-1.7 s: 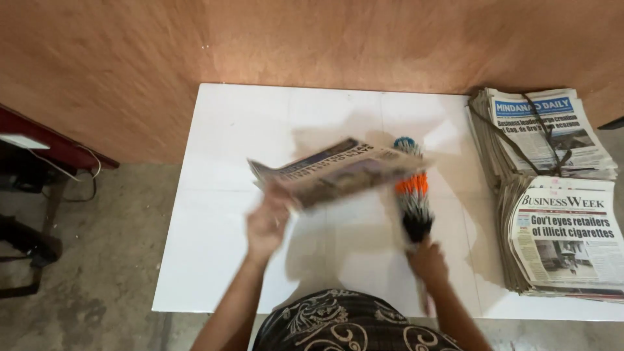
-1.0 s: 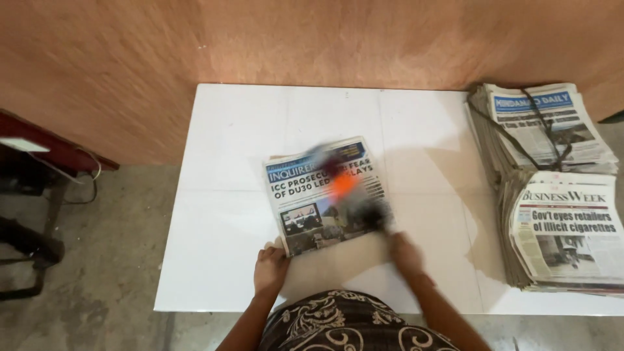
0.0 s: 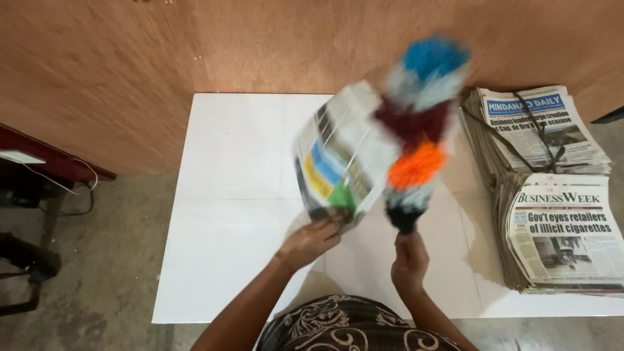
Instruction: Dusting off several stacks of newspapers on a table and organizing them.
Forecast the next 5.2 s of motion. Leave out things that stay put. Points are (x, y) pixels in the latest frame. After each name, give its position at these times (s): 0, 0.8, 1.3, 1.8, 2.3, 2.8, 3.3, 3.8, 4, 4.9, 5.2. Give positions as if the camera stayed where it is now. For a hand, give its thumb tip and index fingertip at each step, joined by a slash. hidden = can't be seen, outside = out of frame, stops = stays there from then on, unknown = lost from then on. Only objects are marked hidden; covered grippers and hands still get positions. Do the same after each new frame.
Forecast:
multicolored yarn duster: (415, 168) (405, 180) (388, 180) (411, 160) (303, 149) (317, 129) (397, 154) (588, 229) (590, 241) (399, 180) (398, 185)
Inquirer newspaper: (343, 159) (328, 200) (317, 210) (302, 163) (253, 156) (243, 137) (233, 123) stops
BusinessWeek newspaper: (565, 230) (565, 230) (565, 230) (565, 230) (565, 230) (565, 230) (565, 230) (565, 230) (568, 235) (370, 200) (358, 203)
left hand: (325, 227)/(341, 222) (323, 261)/(328, 261) (285, 252)/(299, 239) (241, 200)/(240, 197) (207, 179)/(203, 165) (203, 159)/(189, 140) (299, 205)/(300, 187) (507, 279)/(529, 264) (523, 281)/(522, 273) (340, 248)/(343, 244) (314, 247)/(314, 241)
right hand: (402, 241)/(400, 229) (419, 233)/(419, 228) (405, 233)/(406, 225) (372, 225)/(363, 225) (303, 204)/(298, 202) (303, 182)/(298, 180) (381, 217)/(375, 217) (553, 298)/(539, 293) (577, 314)/(563, 305) (434, 242)/(425, 228) (430, 236)/(432, 232)

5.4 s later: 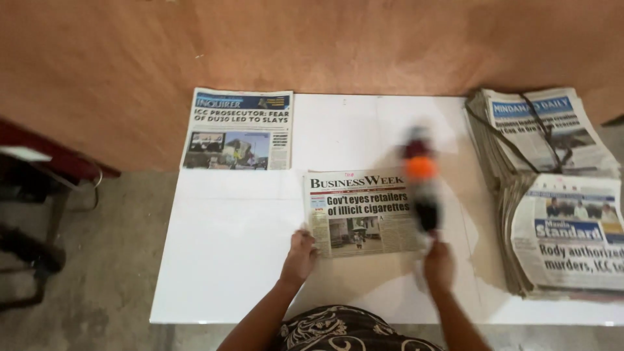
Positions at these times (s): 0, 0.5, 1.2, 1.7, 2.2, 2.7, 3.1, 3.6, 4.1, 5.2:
multicolored yarn duster: (423, 185) (444, 193) (431, 176) (510, 167) (467, 140) (353, 204) (365, 217) (454, 202) (420, 195) (423, 178)
BusinessWeek newspaper: (361, 214) (359, 211) (360, 213) (378, 200) (359, 169) (362, 204) (363, 200) (360, 197) (359, 197) (354, 200)
left hand: (316, 252)/(314, 238) (301, 235)/(300, 216) (301, 237)/(300, 215) (318, 226)/(311, 212) (304, 184)/(298, 188) (341, 239)/(330, 209) (345, 234)/(330, 205) (400, 278)/(404, 247) (405, 279)/(404, 250) (384, 234)/(385, 234)
right hand: (434, 246)/(431, 240) (442, 255)/(445, 248) (418, 241)/(421, 245) (435, 229)/(445, 235) (439, 221)/(439, 226) (397, 263)/(393, 241) (412, 272)/(411, 258) (435, 266)/(440, 272) (407, 272)/(410, 272) (407, 244)/(404, 239)

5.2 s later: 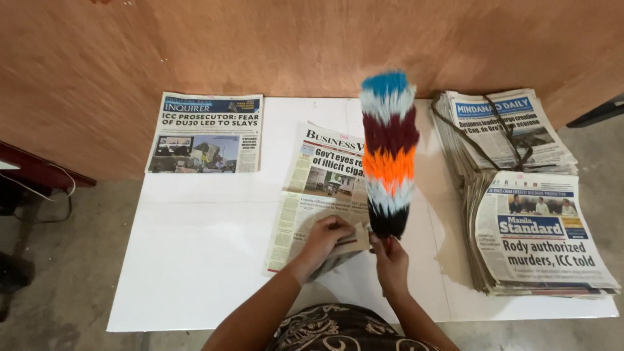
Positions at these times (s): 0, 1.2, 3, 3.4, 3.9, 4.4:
multicolored yarn duster: (389, 175) (421, 177) (280, 216) (374, 158) (407, 162) (395, 155)
BusinessWeek newspaper: (327, 200) (276, 186) (328, 192) (330, 188) (333, 191) (332, 200)
left hand: (351, 231)/(353, 231) (189, 236)/(193, 251) (242, 231)/(232, 231) (246, 231)/(233, 230) (252, 235)/(240, 230) (252, 242)/(238, 232)
right hand: (375, 241)/(373, 236) (410, 240)/(403, 242) (343, 242)/(336, 229) (392, 236)/(390, 218) (410, 235)/(409, 211) (406, 223)/(406, 217)

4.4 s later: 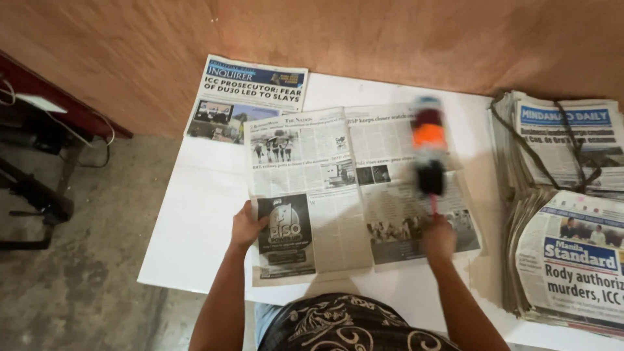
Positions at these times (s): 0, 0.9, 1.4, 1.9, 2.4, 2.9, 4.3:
multicolored yarn duster: (430, 153) (463, 179) (462, 169) (512, 156) (515, 130) (503, 107) (335, 168)
BusinessWeek newspaper: (357, 190) (355, 188) (355, 186) (354, 187) (340, 185) (343, 194) (352, 201)
left hand: (270, 220)/(257, 208) (264, 213)/(266, 205) (263, 214)/(264, 206) (265, 213)/(260, 198) (315, 187)/(300, 163) (331, 191)/(323, 168) (252, 212)/(250, 219)
right hand: (429, 225)/(430, 219) (427, 241)/(454, 249) (434, 241)/(457, 241) (434, 233)/(444, 239) (406, 222)/(410, 214) (362, 225)/(365, 216) (378, 245)/(372, 231)

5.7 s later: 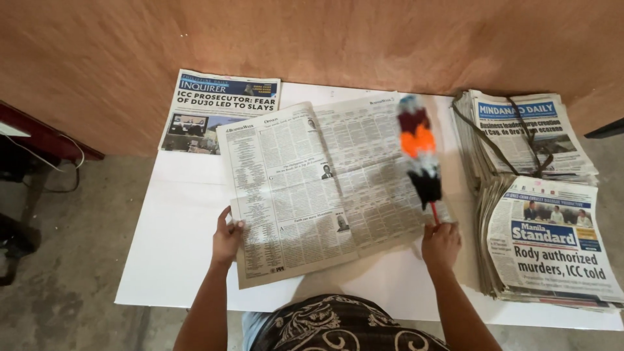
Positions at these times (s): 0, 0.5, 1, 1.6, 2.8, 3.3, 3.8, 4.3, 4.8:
multicolored yarn duster: (421, 157) (419, 158) (419, 136) (344, 161) (337, 178) (326, 175) (339, 184) (424, 167) (445, 155)
BusinessWeek newspaper: (333, 185) (335, 187) (327, 186) (314, 187) (359, 183) (358, 187) (356, 185) (344, 183) (326, 193)
left hand: (245, 222)/(232, 208) (236, 223)/(225, 202) (325, 252)/(334, 231) (328, 199)/(328, 197) (263, 234)/(260, 229) (269, 223)/(246, 200) (276, 216)/(243, 201) (262, 215)/(236, 208) (232, 221)/(214, 211)
right hand: (427, 223)/(438, 231) (419, 230)/(436, 229) (392, 228)/(399, 232) (361, 238)/(368, 233) (388, 236)/(378, 219) (380, 232)/(370, 213) (389, 248)/(383, 237) (432, 236)/(440, 241) (434, 233)/(441, 236)

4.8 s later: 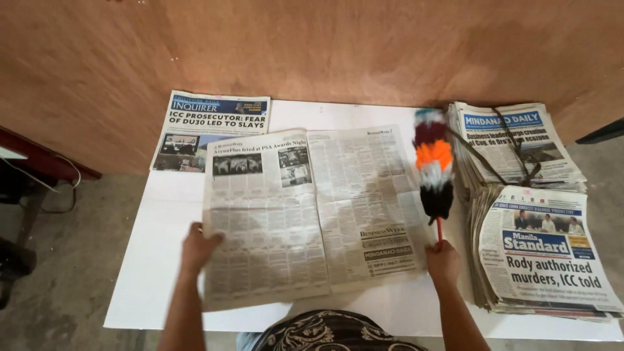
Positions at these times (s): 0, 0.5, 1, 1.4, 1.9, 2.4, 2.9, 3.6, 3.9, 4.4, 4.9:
multicolored yarn duster: (435, 170) (375, 184) (327, 176) (402, 175) (426, 188) (411, 201) (400, 153) (354, 202) (361, 204) (354, 171) (298, 115)
BusinessWeek newspaper: (318, 210) (319, 204) (326, 215) (325, 215) (329, 209) (323, 198) (350, 164) (335, 237) (324, 235) (267, 190) (218, 140)
left hand: (224, 240)/(207, 230) (313, 212)/(305, 170) (299, 236)/(301, 210) (291, 240)/(290, 213) (283, 227)/(279, 210) (282, 210)/(283, 195) (313, 220)/(315, 217) (278, 236)/(273, 236) (266, 243)/(265, 240) (209, 230)/(206, 209) (167, 177)/(173, 167)
right hand: (427, 248)/(435, 252) (389, 254)/(397, 267) (373, 249)/(365, 226) (409, 251)/(408, 229) (436, 264)/(433, 243) (431, 279)/(431, 260) (407, 254)/(404, 240) (392, 277)/(392, 264) (392, 275)/(395, 266) (336, 242)/(338, 242) (261, 185)/(264, 189)

